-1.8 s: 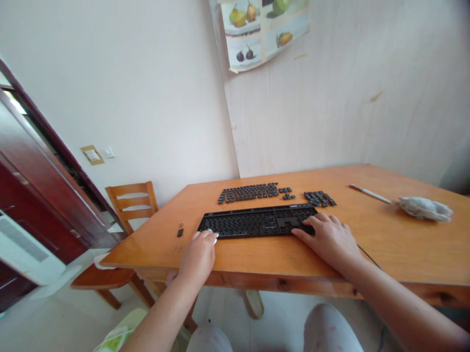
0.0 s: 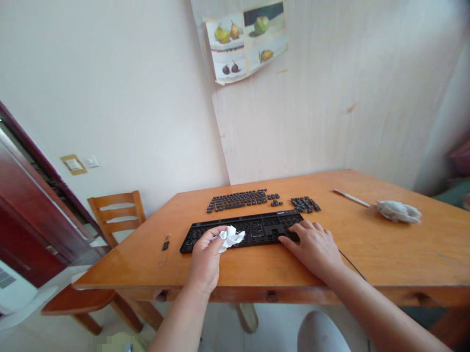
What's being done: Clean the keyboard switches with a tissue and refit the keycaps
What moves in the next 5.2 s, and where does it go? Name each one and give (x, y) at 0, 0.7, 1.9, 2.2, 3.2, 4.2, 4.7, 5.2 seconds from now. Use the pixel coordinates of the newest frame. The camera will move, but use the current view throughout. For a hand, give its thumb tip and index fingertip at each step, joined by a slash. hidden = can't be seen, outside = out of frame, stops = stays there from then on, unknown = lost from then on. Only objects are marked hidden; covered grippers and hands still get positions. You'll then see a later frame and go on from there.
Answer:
crumpled white tissue: (231, 238) (275, 248) (273, 244) (272, 246) (277, 251) (268, 262) (247, 269) (218, 266)
left hand: (226, 234)/(227, 228) (276, 243)/(275, 242) (277, 242)/(277, 234) (272, 242)/(267, 231) (278, 246)/(271, 235) (271, 259)/(265, 245) (244, 263)/(237, 250) (215, 262)/(211, 250)
right hand: (283, 237)/(290, 234) (281, 250)/(281, 249) (288, 246)/(282, 241) (287, 248)/(280, 240) (287, 245)/(285, 249) (274, 258)/(276, 263) (266, 268)/(271, 276) (238, 327)/(243, 348)

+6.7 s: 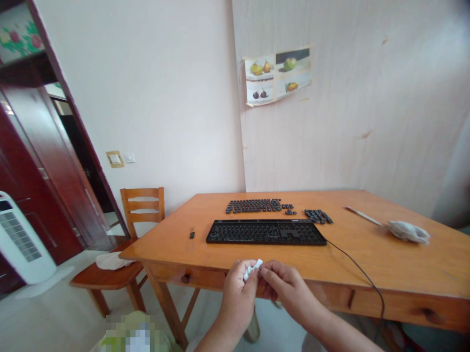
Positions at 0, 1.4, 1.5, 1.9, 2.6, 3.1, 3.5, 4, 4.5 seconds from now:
crumpled white tissue: (253, 269) (273, 222) (274, 222) (272, 223) (257, 223) (232, 222) (217, 223) (218, 220) (232, 206)
left hand: (258, 268)/(260, 267) (271, 223)/(273, 226) (272, 224)/(274, 227) (269, 225)/(272, 229) (255, 225)/(258, 229) (230, 224)/(233, 229) (216, 225)/(218, 230) (217, 222)/(218, 225) (236, 205)/(235, 202)
right hand: (262, 268)/(260, 280) (291, 249)/(288, 243) stops

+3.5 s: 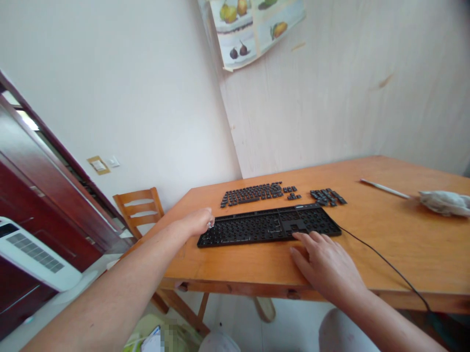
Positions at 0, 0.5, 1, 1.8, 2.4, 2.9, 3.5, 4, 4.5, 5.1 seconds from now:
crumpled white tissue: (210, 223) (209, 220) (217, 205) (258, 214) (266, 220) (246, 223) (221, 226) (207, 228) (212, 210) (227, 218)
left hand: (208, 225)/(212, 230) (209, 221)/(210, 225) (221, 204)/(221, 200) (257, 216)/(261, 217) (263, 222)/(267, 228) (242, 224)/(248, 230) (217, 228)/(223, 233) (203, 233)/(205, 237) (216, 209)/(217, 206) (231, 218)/(231, 215)

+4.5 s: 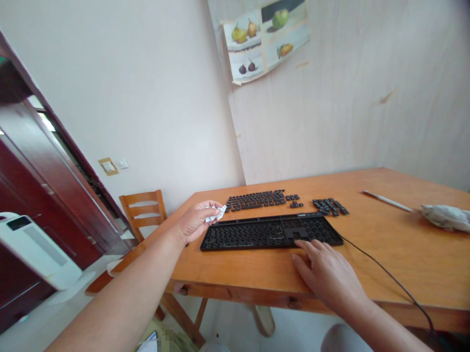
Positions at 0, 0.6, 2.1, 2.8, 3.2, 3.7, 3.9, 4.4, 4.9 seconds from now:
crumpled white tissue: (217, 213) (231, 222) (246, 233) (214, 235) (212, 234) (219, 224) (227, 227) (267, 233) (276, 236)
left hand: (221, 213)/(221, 210) (235, 222)/(235, 220) (242, 235)/(248, 241) (210, 238)/(215, 243) (211, 236)/(215, 239) (224, 222)/(224, 219) (231, 228)/(231, 225) (264, 235)/(271, 239) (274, 237)/(280, 243)

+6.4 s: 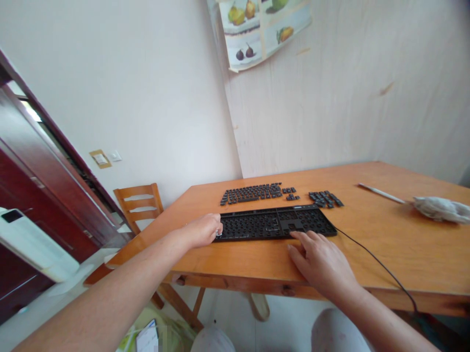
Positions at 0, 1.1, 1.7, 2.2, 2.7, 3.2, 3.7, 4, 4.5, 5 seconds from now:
crumpled white tissue: (218, 233) (212, 219) (223, 224) (262, 223) (272, 228) (257, 230) (233, 230) (223, 226) (228, 247) (261, 265)
left hand: (213, 233)/(220, 239) (215, 216)/(216, 212) (227, 223)/(226, 221) (261, 226)/(267, 228) (268, 229)/(274, 235) (251, 229)/(259, 236) (230, 231)/(237, 236) (225, 223)/(227, 221) (229, 244)/(228, 238) (262, 262)/(264, 257)
right hand: (294, 245)/(292, 235) (294, 245)/(291, 235) (294, 245)/(292, 236) (293, 244)/(291, 235) (294, 245)/(291, 236) (294, 244)/(292, 235) (294, 245)/(292, 235) (294, 245)/(291, 235) (296, 245)/(292, 235) (285, 283)/(276, 250)

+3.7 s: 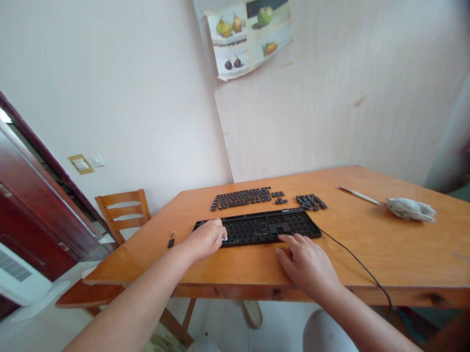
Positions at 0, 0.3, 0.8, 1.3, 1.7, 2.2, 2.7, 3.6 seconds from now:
crumpled white tissue: (223, 237) (212, 233) (214, 256) (248, 278) (258, 287) (269, 230) (268, 233) (373, 213)
left hand: (219, 238)/(227, 242) (215, 230)/(216, 227) (218, 251)/(217, 245) (251, 269)/(253, 263) (251, 259)/(255, 242) (272, 266)/(263, 240) (278, 269)/(266, 244) (279, 269)/(267, 242)
right hand: (282, 249)/(280, 239) (283, 249)/(280, 239) (284, 249)/(281, 239) (273, 288)/(264, 256) (261, 291)/(248, 258) (279, 230)/(271, 227) (279, 234)/(275, 238) (374, 216)/(370, 210)

